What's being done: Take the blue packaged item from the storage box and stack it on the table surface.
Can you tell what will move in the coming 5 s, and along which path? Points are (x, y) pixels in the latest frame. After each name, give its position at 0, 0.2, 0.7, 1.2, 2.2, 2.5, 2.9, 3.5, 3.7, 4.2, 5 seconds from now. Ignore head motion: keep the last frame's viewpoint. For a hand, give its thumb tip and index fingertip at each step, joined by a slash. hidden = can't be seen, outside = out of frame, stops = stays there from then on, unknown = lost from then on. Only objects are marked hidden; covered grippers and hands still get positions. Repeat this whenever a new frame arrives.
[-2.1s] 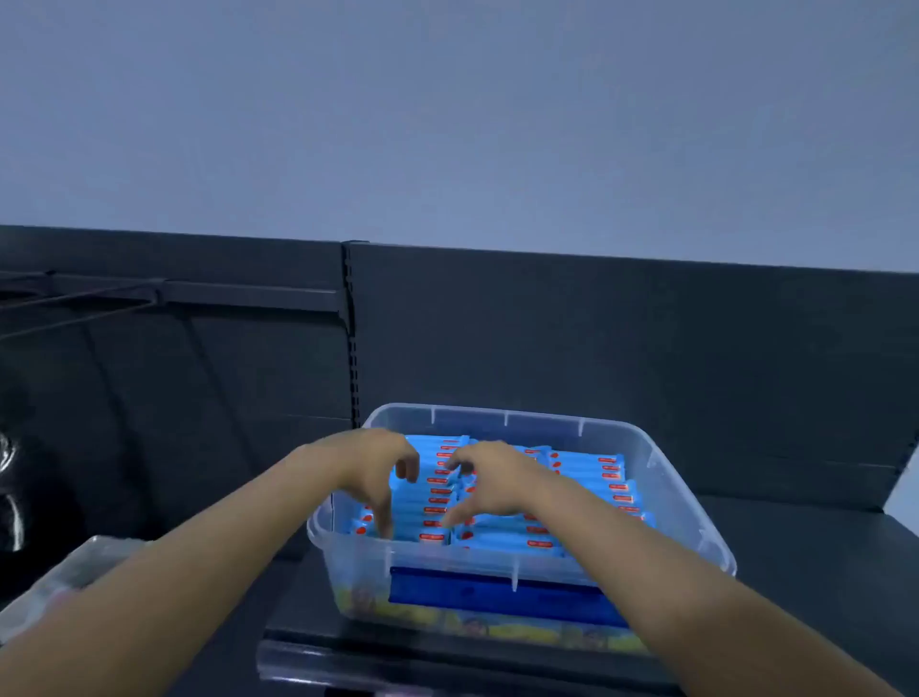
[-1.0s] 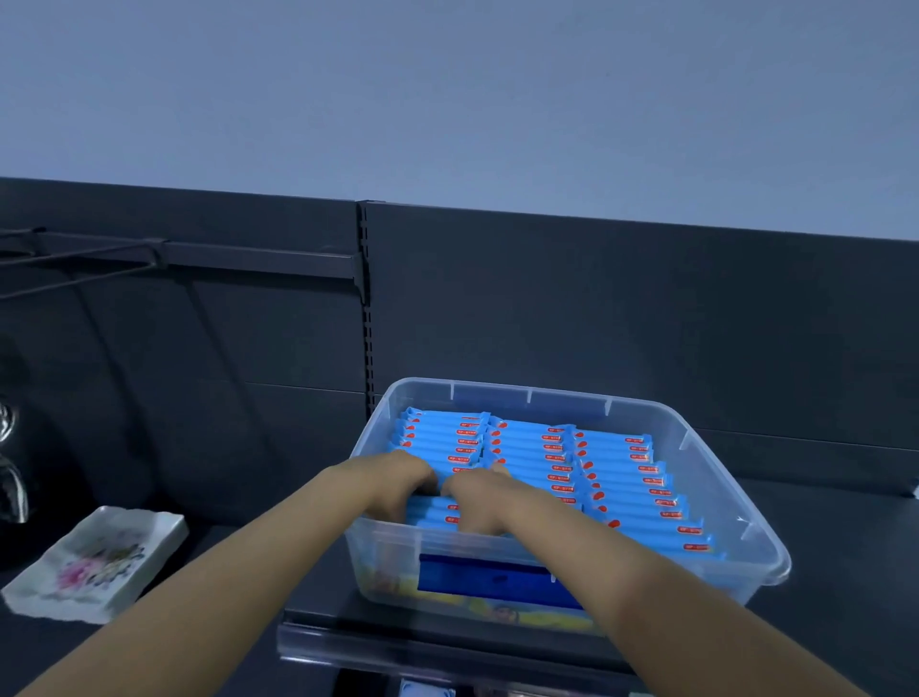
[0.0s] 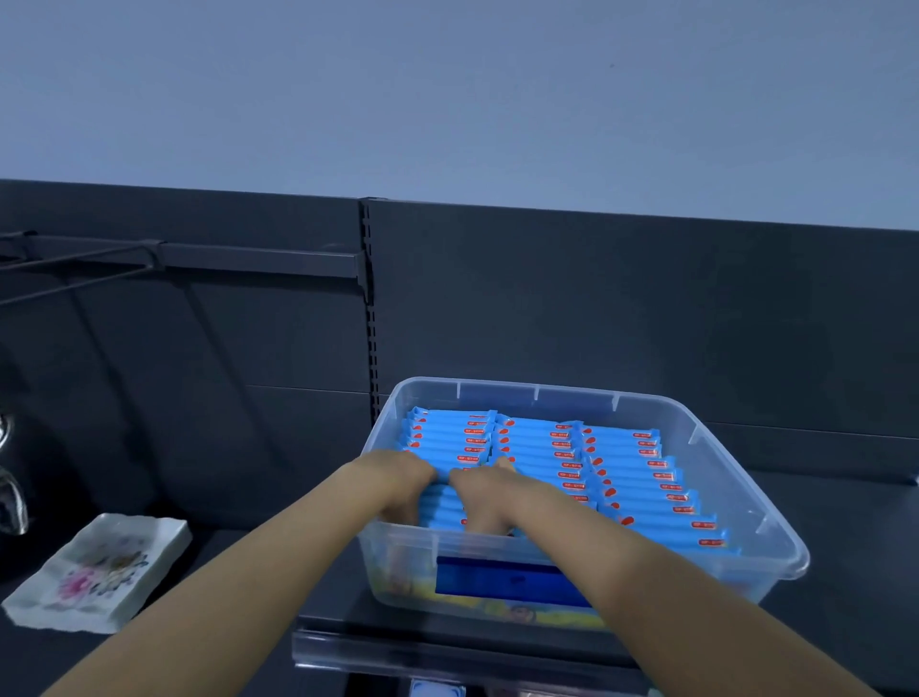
bunch of blue packets: (442, 512) (445, 501) (530, 418) (802, 378) (863, 482) (865, 480) (864, 480) (834, 465) stops
bunch of blue packets: (447, 453) (447, 453) (447, 453) (447, 453) (447, 453) (447, 453) (447, 453) (447, 453) (447, 453) (447, 453) (436, 491)
left hand: (417, 527)/(433, 497) (410, 524)/(424, 475) (506, 448)/(507, 387) (806, 405)/(788, 346) (885, 485)/(872, 427) (892, 478)/(872, 432) (880, 487)/(883, 420) (806, 417)/(771, 328) (702, 402)/(660, 316) (460, 488)/(429, 388) (418, 517)/(436, 431)
right hand: (461, 526)/(460, 504) (465, 532)/(465, 484) (559, 456)/(552, 395) (855, 409)/(826, 351) outside/(873, 448) (901, 484)/(879, 432) (894, 479)/(883, 438) (818, 403)/(806, 349) (741, 397)/(727, 338) (495, 497)/(494, 424) (456, 528)/(455, 447)

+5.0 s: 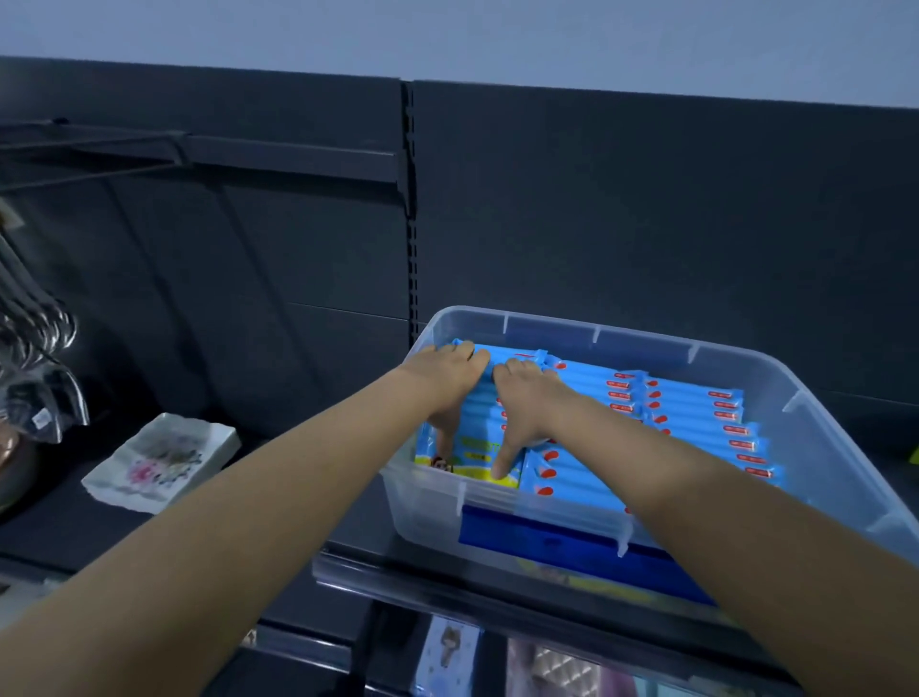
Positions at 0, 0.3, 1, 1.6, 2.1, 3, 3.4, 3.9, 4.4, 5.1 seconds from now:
bunch of blue packets: (471, 431) (471, 431) (491, 372) (833, 349) outside outside outside outside outside outside
left hand: (449, 456)/(476, 367) (453, 455)/(478, 375) (462, 398)/(488, 337) (815, 387)/(837, 300) outside outside outside outside outside (880, 374)/(834, 264)
right hand: (488, 473)/(496, 386) (487, 472)/(494, 389) (507, 405)/(518, 335) (874, 400)/(883, 310) outside outside outside outside outside outside

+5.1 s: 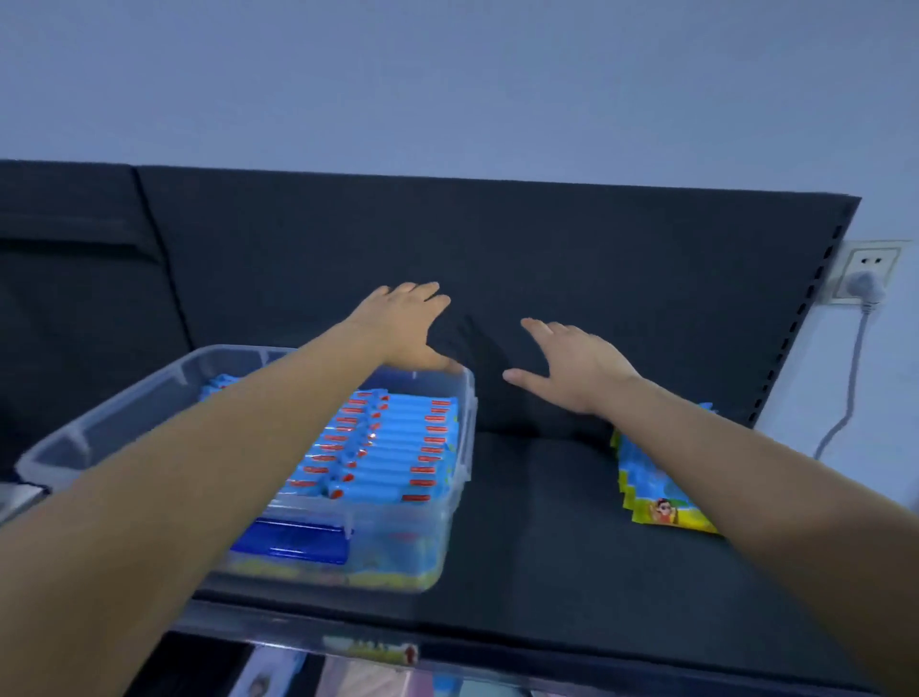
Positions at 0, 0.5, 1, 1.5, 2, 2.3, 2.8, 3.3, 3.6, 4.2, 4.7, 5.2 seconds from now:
bunch of blue packets: (223, 385) (223, 385) (247, 424) (232, 426) (292, 307) (491, 336) (751, 519) (715, 524) (711, 525) (719, 550) (722, 533) (710, 527)
left hand: (465, 365)/(449, 288) (199, 401)/(228, 357) (219, 434)/(259, 372) (205, 443)/(223, 406) (266, 330)/(285, 281) (473, 360)/(504, 291) (750, 539)/(750, 471) (689, 559)/(721, 443) (695, 567)/(702, 436) (697, 581)/(699, 443) (692, 541)/(684, 473) (693, 556)/(677, 447)
right hand: (504, 368)/(526, 313) (278, 404)/(295, 361) (260, 438)/(279, 383) (250, 438)/(258, 385) (312, 343)/(328, 286) (515, 371)/(518, 301) (793, 564)/(740, 479) (751, 573)/(714, 424) (743, 568)/(705, 433) (740, 584)/(694, 440) (748, 569)/(751, 471) (737, 562)/(735, 497)

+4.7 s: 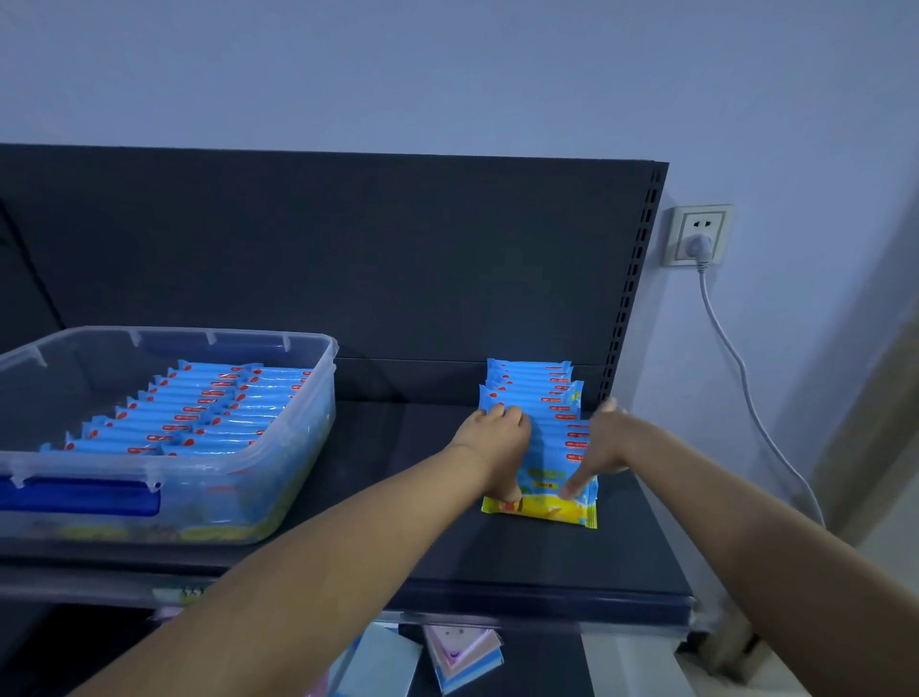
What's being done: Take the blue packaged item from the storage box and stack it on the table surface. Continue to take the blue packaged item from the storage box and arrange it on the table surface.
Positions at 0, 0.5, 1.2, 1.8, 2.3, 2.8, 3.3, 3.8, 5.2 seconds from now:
left hand: (516, 480)/(518, 422) (517, 494)/(511, 398) (527, 510)/(514, 390) (512, 488)/(522, 399) (517, 499)/(524, 403) (519, 477)/(523, 397) (519, 506)/(515, 392) (464, 477)/(447, 354) outside/(23, 344)
right hand: (557, 500)/(586, 418) (551, 495)/(570, 442) (545, 519)/(539, 389) (543, 510)/(529, 396) (538, 522)/(528, 394) (540, 499)/(530, 397) (547, 518)/(546, 386) (524, 505)/(523, 375) (162, 418)/(217, 405)

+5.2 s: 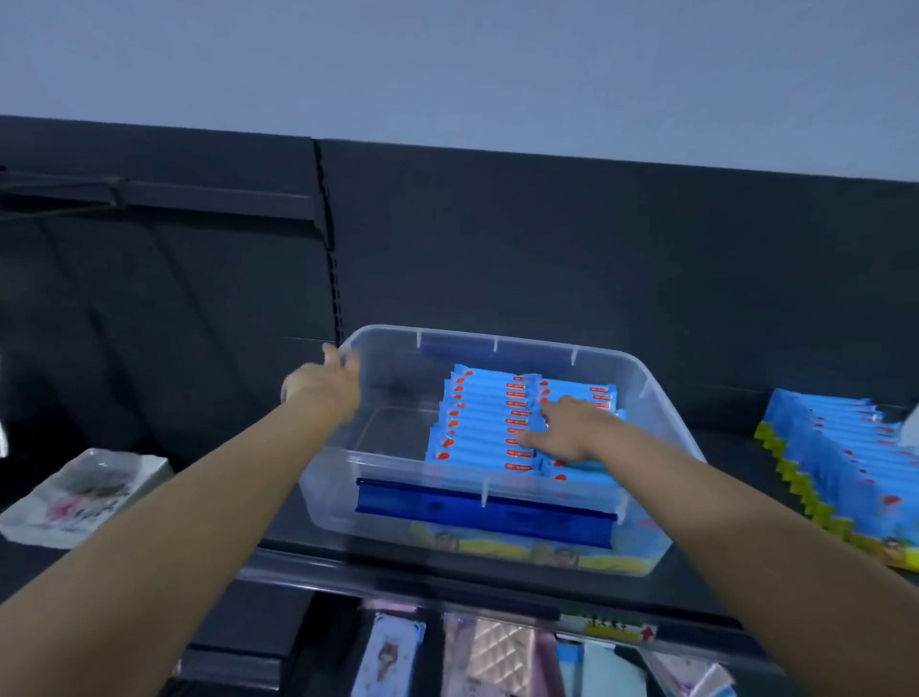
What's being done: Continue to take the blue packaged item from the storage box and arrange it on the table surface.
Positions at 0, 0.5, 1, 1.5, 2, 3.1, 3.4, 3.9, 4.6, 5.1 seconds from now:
clear plastic storage box: (495, 448) (473, 444) (401, 438) (387, 442) stops
bunch of blue packets: (478, 450) (478, 450) (478, 450) (478, 450) (367, 443) (364, 447) (367, 423) (532, 307) (736, 414) (722, 425)
left hand: (329, 393)/(347, 342) (297, 375)/(325, 329) (234, 362)/(268, 326) (223, 378)/(255, 339) (327, 450)/(356, 431) (348, 474)/(383, 437) (339, 447)/(355, 415) (512, 319)/(508, 284) (740, 423)/(724, 377) (725, 433)/(711, 385)
right hand: (514, 432)/(538, 420) (443, 438)/(483, 441) (395, 439)/(437, 438) (375, 443)/(410, 386) (392, 458)/(388, 430) (367, 469)/(384, 453) (370, 457)/(374, 408) (551, 359)/(533, 266) (766, 450)/(722, 372) (748, 454)/(725, 390)

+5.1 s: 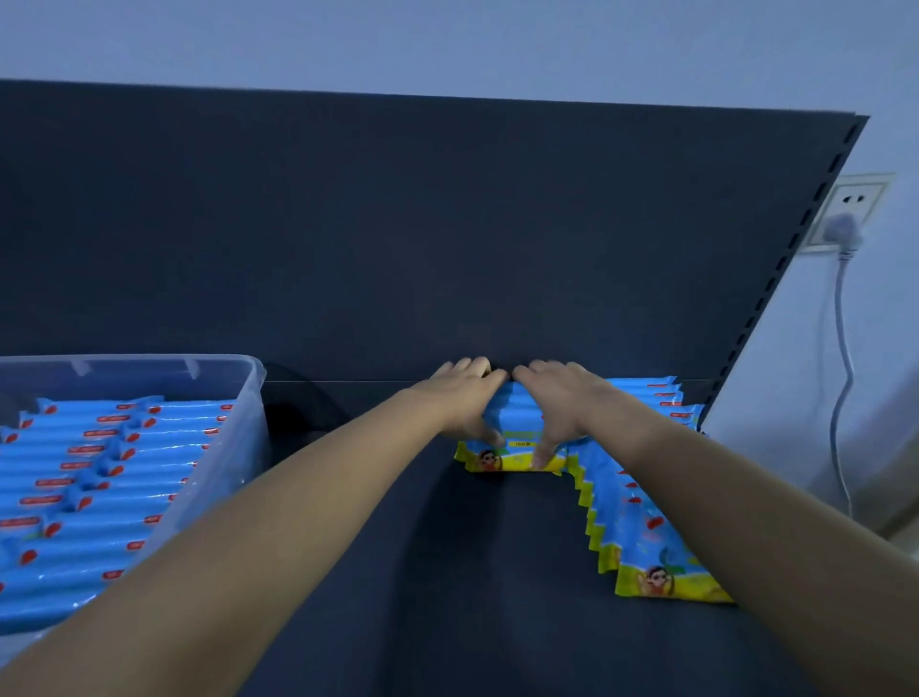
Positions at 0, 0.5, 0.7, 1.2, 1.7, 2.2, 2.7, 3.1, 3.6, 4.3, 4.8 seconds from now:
bunch of blue packets: (36, 481) (36, 481) (36, 481) (36, 481) (36, 481) (36, 481) (11, 512) (5, 520) outside (257, 316) (507, 465)
left hand: (506, 442)/(502, 380) (501, 445)/(502, 381) (516, 440)/(507, 364) (517, 434)/(512, 356) (439, 391)/(425, 309) outside outside outside outside (188, 356)/(205, 275) (481, 494)/(507, 404)
right hand: (531, 466)/(518, 384) (549, 437)/(517, 381) (544, 451)/(516, 382) (516, 421)/(515, 358) (419, 388)/(430, 333) (62, 439)/(104, 375) (0, 558)/(64, 464) outside/(55, 457) outside (263, 369)/(293, 275) (539, 499)/(521, 406)

